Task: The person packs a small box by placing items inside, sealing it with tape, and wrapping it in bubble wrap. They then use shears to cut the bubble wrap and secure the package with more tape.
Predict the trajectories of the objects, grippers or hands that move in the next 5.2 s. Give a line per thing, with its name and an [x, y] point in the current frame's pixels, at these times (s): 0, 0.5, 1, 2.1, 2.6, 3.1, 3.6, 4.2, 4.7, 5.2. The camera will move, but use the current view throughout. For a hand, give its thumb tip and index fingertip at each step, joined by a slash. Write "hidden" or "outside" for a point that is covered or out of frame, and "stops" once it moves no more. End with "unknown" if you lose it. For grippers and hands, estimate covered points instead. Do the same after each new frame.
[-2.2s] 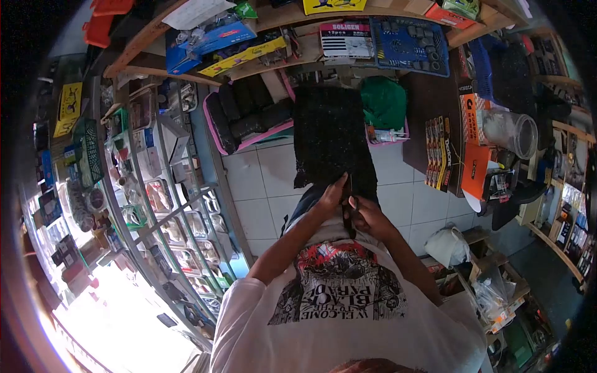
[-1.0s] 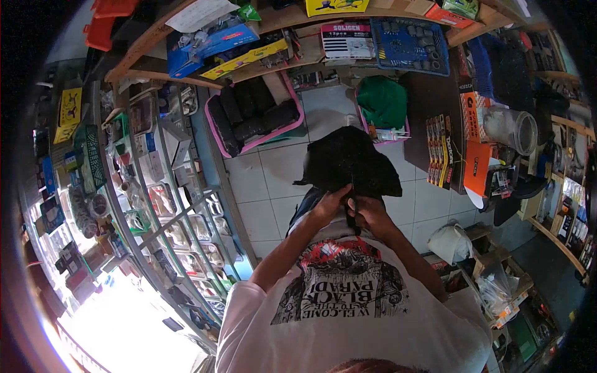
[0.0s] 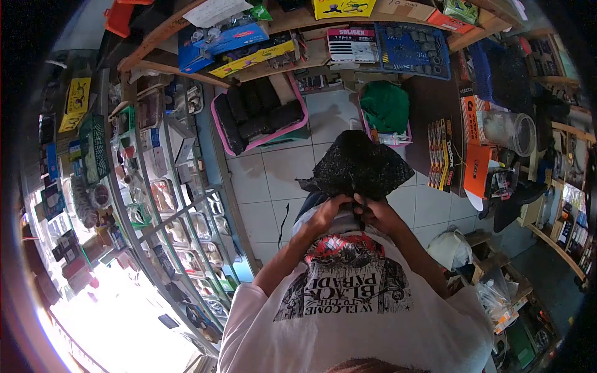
black bubble wrap sheet: [356, 166] [362, 163] [355, 166] [356, 163] [353, 170] [356, 170] [365, 164] [353, 167] [339, 172] [348, 178]
black-handled scissors: [358, 199] [361, 193] [367, 183] [364, 190] [368, 187] [379, 184] [376, 197] [367, 194] [362, 197] [364, 199]
left hand: [342, 209]/[346, 197] [338, 200]/[339, 178] [337, 205]/[341, 188] [344, 212]/[348, 200] [348, 216]/[353, 207] [352, 218]/[351, 207] [341, 213]/[352, 206] [340, 214]/[348, 205] [336, 224]/[340, 215] [343, 238]/[347, 227]
right hand: [359, 193]/[354, 199] [359, 190]/[356, 194] [379, 172]/[363, 196] [371, 184]/[364, 197] [374, 189]/[366, 195] [392, 174]/[377, 190] [385, 194]/[373, 200] [371, 183]/[364, 196] [367, 192]/[363, 206] [374, 193]/[377, 213]

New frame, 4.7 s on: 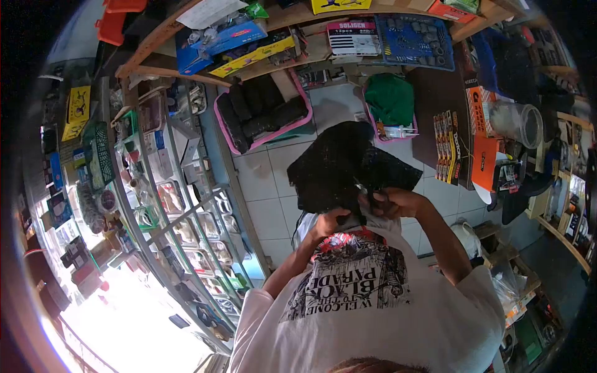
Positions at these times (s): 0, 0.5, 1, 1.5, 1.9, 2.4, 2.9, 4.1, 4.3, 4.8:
black bubble wrap sheet: [345, 168] [354, 174] [351, 174] [346, 179] [348, 171] [359, 171] [346, 145] [320, 133] [332, 138] [360, 133]
black-handled scissors: [368, 193] [371, 195] [371, 193] [368, 197] [362, 173] [380, 164] [387, 172] [358, 198] [364, 181] [375, 173]
left hand: [343, 220]/[347, 212] [350, 235]/[354, 223] [355, 235]/[359, 222] [352, 237]/[357, 221] [349, 233]/[353, 214] [339, 238]/[356, 218] [322, 123]/[327, 111] [271, 130]/[280, 113] [281, 135]/[283, 114] [360, 157]/[331, 117]
right hand: [373, 189]/[370, 202] [381, 190]/[385, 209] [376, 199]/[370, 208] [380, 197]/[369, 202] [370, 193]/[360, 185] [358, 175]/[369, 161] [360, 180]/[374, 164] [361, 227]/[341, 203] [365, 210]/[349, 184] [370, 206]/[363, 181]

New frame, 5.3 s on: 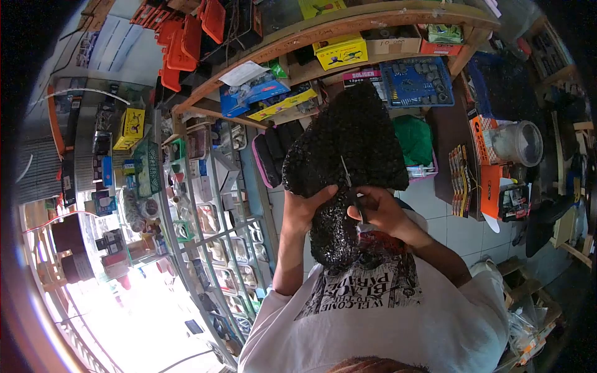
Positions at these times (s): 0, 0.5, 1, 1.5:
left hand: [336, 188]/[320, 160] [322, 176]/[320, 165] [330, 184]/[329, 172] [322, 195]/[327, 186]
right hand: [348, 213]/[345, 197] [345, 210]/[338, 201] [347, 199]/[339, 196] [351, 197]/[341, 192]

